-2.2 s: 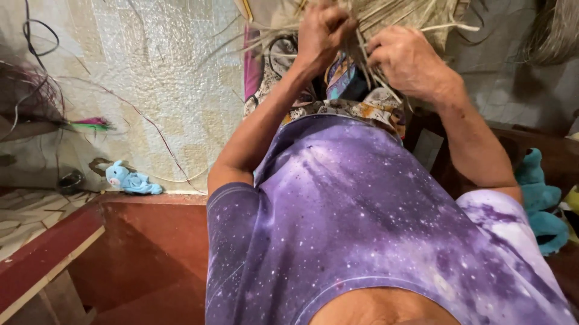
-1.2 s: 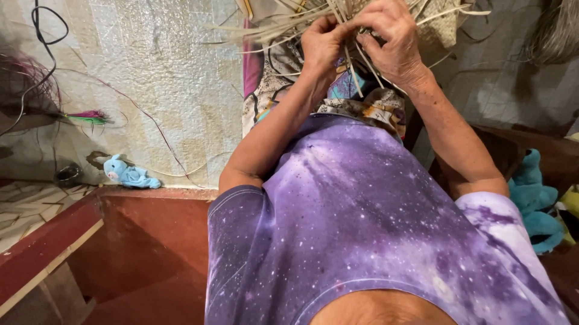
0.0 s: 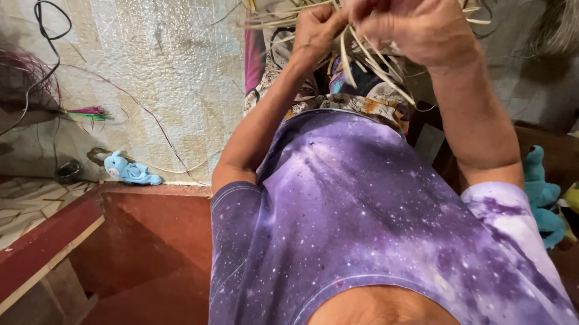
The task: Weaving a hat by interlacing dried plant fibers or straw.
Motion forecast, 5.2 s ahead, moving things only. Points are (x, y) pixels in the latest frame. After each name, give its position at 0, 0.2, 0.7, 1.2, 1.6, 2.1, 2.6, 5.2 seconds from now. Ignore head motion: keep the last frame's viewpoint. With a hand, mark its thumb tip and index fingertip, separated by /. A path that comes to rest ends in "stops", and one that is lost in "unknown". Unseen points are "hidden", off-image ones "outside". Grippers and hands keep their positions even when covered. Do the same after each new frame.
partly woven straw hat: (375, 23) (378, 21) (375, 22) (374, 20) (368, 20) (367, 22) (370, 24) (359, 29)
left hand: (348, 12)/(338, 30) (353, 14)/(336, 31) (342, 33)/(338, 38) (347, 32)/(343, 39) (346, 34)/(342, 41) (332, 31)/(336, 30) (346, 45)/(343, 50) (333, 30)/(333, 38)
right hand: (359, 25)/(357, 24) (363, 13)/(364, 3) (359, 14)/(368, 7) (346, 27)/(347, 33) (352, 38)/(362, 24) (353, 33)/(372, 38) (350, 44)/(360, 33) (337, 19)/(345, 28)

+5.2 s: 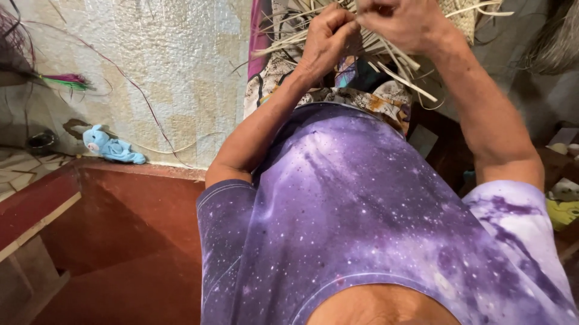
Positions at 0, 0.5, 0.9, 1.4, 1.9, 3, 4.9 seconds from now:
right hand: (361, 14)/(368, 24) (374, 21)/(366, 21) (366, 22)/(364, 25) unknown

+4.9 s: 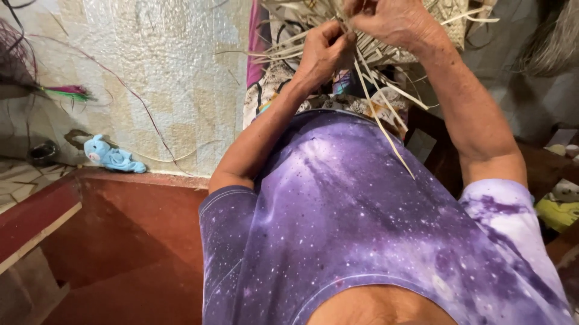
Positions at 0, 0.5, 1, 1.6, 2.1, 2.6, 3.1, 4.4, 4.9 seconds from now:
left hand: (353, 33)/(342, 46) (351, 31)/(341, 45) (350, 34)/(343, 46) (349, 34)/(342, 47) (353, 28)/(350, 41) (355, 35)/(357, 37) (358, 28)/(345, 32) (357, 19)/(331, 38) (345, 42)/(340, 47)

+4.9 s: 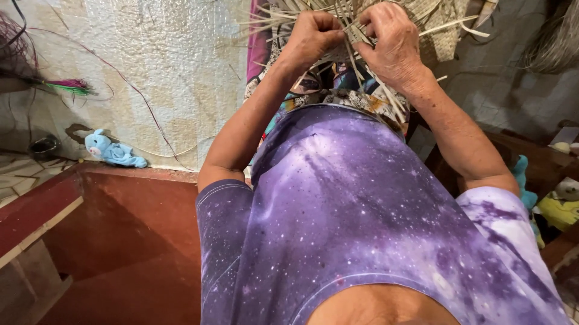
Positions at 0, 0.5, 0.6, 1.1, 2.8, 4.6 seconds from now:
right hand: (359, 39)/(366, 26) (347, 45)/(349, 36) (349, 41)/(349, 26) (352, 19)/(351, 26) (354, 31)/(373, 25) (360, 10)/(355, 17)

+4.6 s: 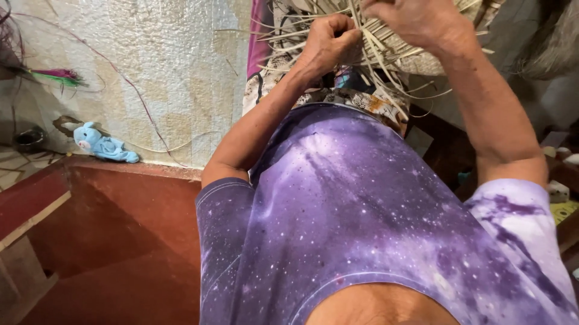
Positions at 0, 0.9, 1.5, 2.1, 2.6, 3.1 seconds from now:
right hand: (366, 9)/(360, 15) (367, 35)/(364, 30) (373, 35)/(365, 21) (368, 13)/(369, 28) (383, 36)/(368, 30) (383, 36)/(372, 44)

